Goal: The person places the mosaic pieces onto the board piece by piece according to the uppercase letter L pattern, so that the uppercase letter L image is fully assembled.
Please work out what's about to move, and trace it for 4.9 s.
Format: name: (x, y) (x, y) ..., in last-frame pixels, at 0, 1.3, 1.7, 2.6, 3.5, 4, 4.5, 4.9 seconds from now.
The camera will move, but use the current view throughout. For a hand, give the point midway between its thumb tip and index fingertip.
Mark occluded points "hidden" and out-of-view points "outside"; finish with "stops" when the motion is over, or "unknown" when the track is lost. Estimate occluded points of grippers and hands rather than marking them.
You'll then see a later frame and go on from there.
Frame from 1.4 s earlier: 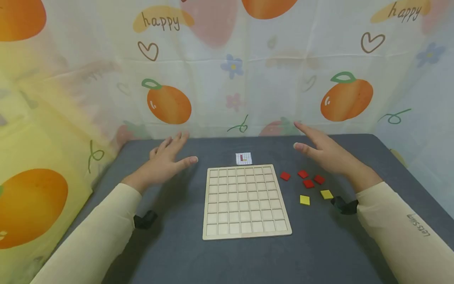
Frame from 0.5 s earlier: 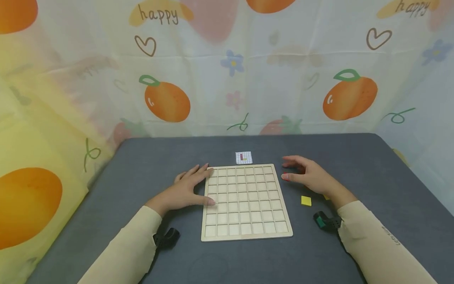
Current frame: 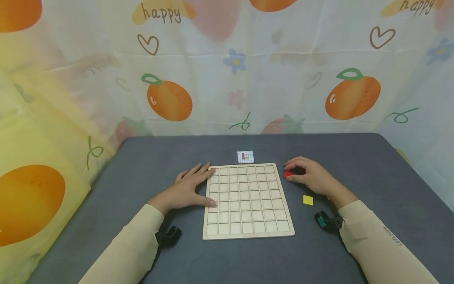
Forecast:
red square tile: (288, 174) (266, 169) (258, 171) (231, 170) (233, 178) stops
right hand: (280, 174) (260, 171) (252, 173) (227, 168) (228, 175) (225, 169) (235, 151) (257, 145)

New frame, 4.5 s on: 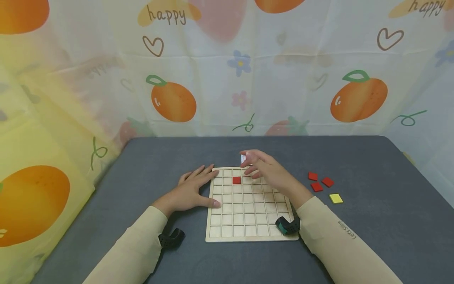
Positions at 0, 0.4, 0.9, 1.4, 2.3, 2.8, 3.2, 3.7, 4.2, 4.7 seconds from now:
red square tile: (313, 177) (313, 177) (313, 177) (313, 177) (312, 175) (313, 174) (313, 172) (306, 169) (286, 173) (261, 177)
right hand: (239, 153) (261, 147) (287, 147) (308, 152) (304, 173) (305, 175) (306, 171) (298, 169) (280, 173) (257, 177)

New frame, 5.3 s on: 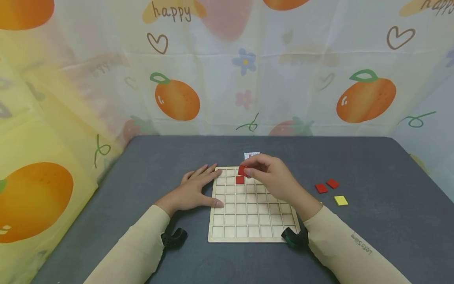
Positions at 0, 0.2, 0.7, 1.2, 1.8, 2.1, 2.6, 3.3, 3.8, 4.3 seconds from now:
red square tile: (243, 170) (240, 173) (241, 188) stops
right hand: (239, 169) (236, 172) (238, 184) (238, 187) (234, 182) (237, 170) (252, 159) (288, 154) (317, 154) (334, 159)

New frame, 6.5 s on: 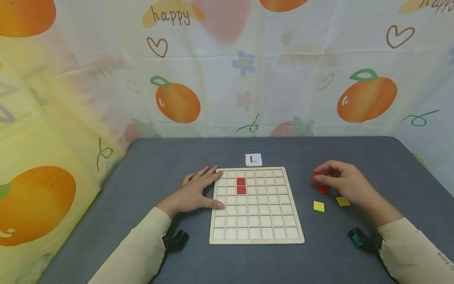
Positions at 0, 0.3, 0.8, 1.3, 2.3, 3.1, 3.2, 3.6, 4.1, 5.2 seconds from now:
red square tile: (317, 177) (303, 182) (280, 190) (254, 196) (241, 199) stops
right hand: (309, 177) (296, 181) (275, 189) (250, 194) (239, 197) (237, 188) (239, 184) (255, 175) (288, 167) (315, 179)

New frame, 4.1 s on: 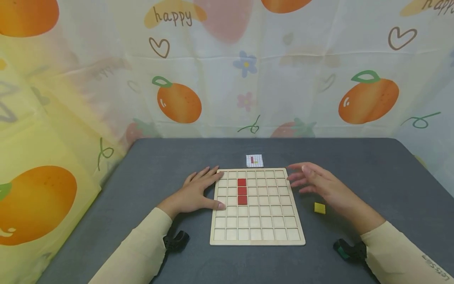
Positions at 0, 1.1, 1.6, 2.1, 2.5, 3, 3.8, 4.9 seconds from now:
red square tile: (324, 191) (324, 191) (325, 189) (323, 179) (310, 181) (289, 191) (247, 206) (242, 210)
right hand: (289, 168) (316, 180) (316, 190) (316, 178) (304, 179) (284, 190) (243, 205) (238, 210)

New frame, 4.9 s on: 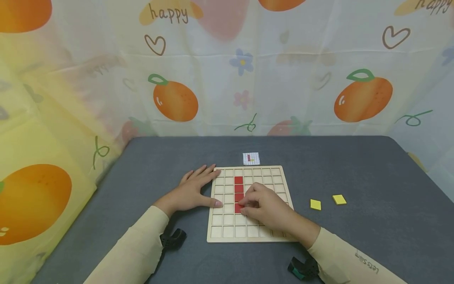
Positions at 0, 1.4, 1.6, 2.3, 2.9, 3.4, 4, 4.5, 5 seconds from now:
yellow square tile: (315, 205) (315, 205) (315, 205) (315, 205) (315, 205) (314, 197) (304, 192) (293, 197) (275, 206)
right hand: (235, 208) (267, 176) (279, 174) (309, 171) (305, 200) (305, 196) (299, 190) (287, 195) (271, 204)

